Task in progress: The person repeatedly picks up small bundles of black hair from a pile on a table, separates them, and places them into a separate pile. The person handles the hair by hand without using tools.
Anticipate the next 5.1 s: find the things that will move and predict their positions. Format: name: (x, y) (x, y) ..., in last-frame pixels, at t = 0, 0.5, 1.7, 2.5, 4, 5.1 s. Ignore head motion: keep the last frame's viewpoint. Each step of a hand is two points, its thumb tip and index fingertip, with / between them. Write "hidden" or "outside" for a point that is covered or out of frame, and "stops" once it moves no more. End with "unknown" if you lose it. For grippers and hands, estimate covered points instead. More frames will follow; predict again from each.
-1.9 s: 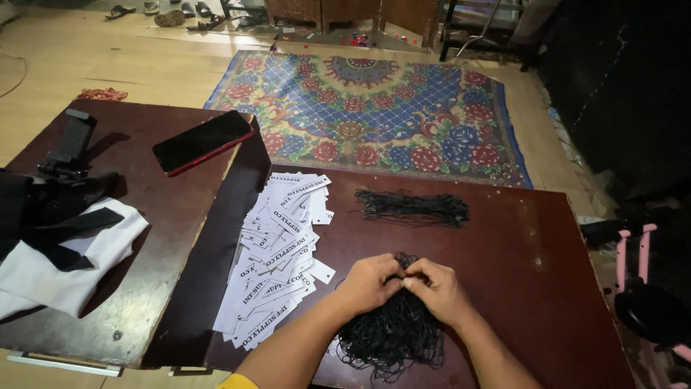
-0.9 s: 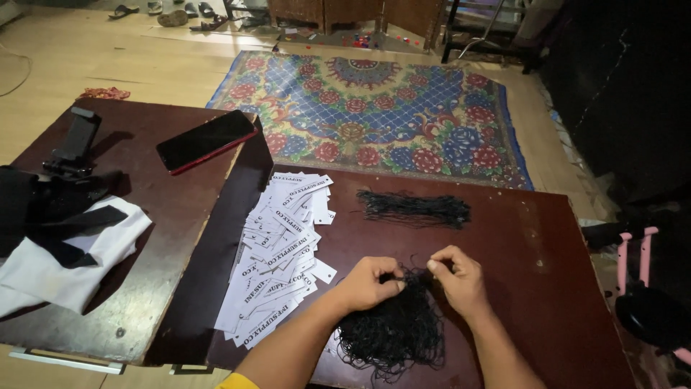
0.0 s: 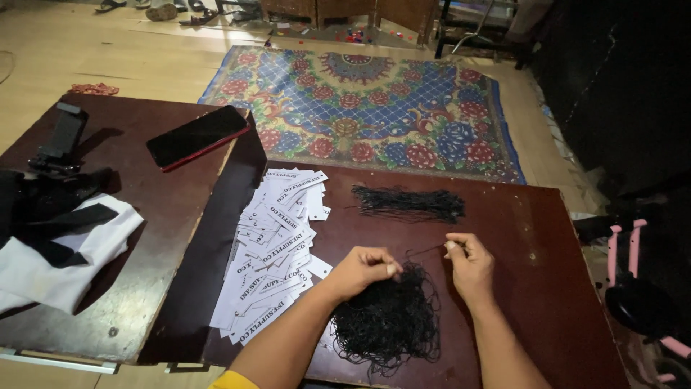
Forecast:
thin black hair strand: (423, 252) (410, 243) (406, 239) (408, 229) hidden hidden
left hand: (397, 269)/(400, 268) (363, 236)/(359, 235) (364, 246)/(363, 229) (378, 243)/(364, 220) (387, 276)/(380, 268) (394, 275)/(396, 259)
right hand: (452, 245)/(449, 236) (458, 244)/(456, 239) (463, 255)/(450, 249) (446, 249)/(453, 237) (399, 296)/(397, 287) (401, 277)/(401, 267)

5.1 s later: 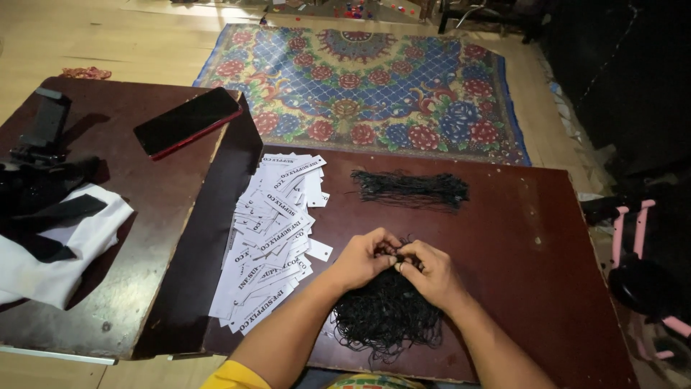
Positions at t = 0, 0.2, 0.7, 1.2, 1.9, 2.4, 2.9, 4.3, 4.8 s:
left hand: (395, 261)/(397, 245) (394, 259)/(395, 247) (393, 259)/(395, 247) (398, 256)/(399, 229) (397, 264)/(402, 261) (388, 246)/(388, 240) (406, 274)/(412, 248) (400, 252)/(397, 255) (407, 264)/(410, 260)
right hand: (402, 264)/(402, 253) (404, 259)/(399, 255) (405, 261)/(401, 253) (415, 254)/(412, 257) (427, 244)/(423, 239) (424, 247)/(415, 242) (416, 250)/(417, 250) (412, 256)/(407, 257) (407, 271)/(403, 240)

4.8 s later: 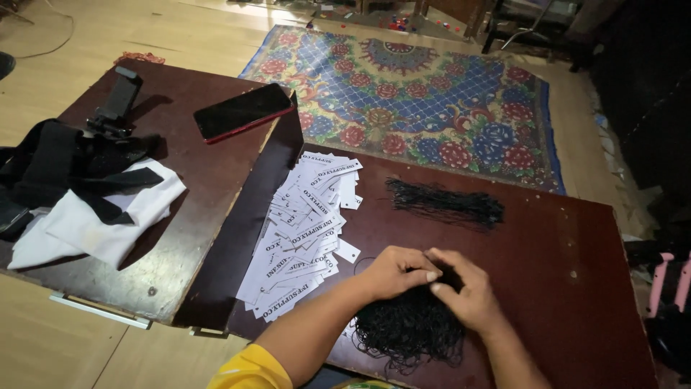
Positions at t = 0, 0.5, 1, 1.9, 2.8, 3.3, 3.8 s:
thin black hair strand: hidden (434, 257) (444, 241) (442, 236) hidden hidden hidden
left hand: (435, 278)/(439, 274) (417, 244)/(414, 250) (398, 235)/(399, 235) (398, 243)/(402, 226) (416, 241)/(398, 210) (419, 267)/(405, 259) (399, 241)/(399, 240)
right hand: (433, 284)/(434, 253) (455, 265)/(450, 268) (496, 251)/(494, 242) (493, 258)/(484, 249) (476, 253)/(489, 235) (439, 281)/(436, 280) (441, 278)/(436, 271)

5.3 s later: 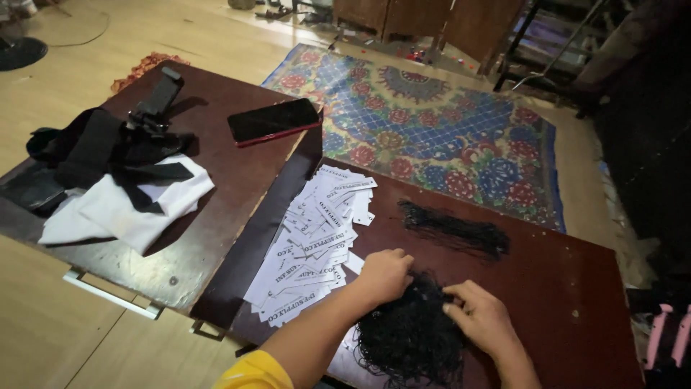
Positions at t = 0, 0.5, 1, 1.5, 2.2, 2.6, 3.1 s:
left hand: (410, 279)/(404, 270) (433, 282)/(429, 275) (429, 287)/(426, 281) (444, 306)/(447, 279) (402, 266)/(400, 262) (405, 269)/(403, 267) (408, 279)/(402, 271)
right hand: (446, 305)/(442, 294) (450, 305)/(448, 296) (451, 314)/(448, 305) (460, 299)/(459, 296) (471, 295)/(471, 287) (480, 282)/(465, 270) (487, 288)/(477, 276)

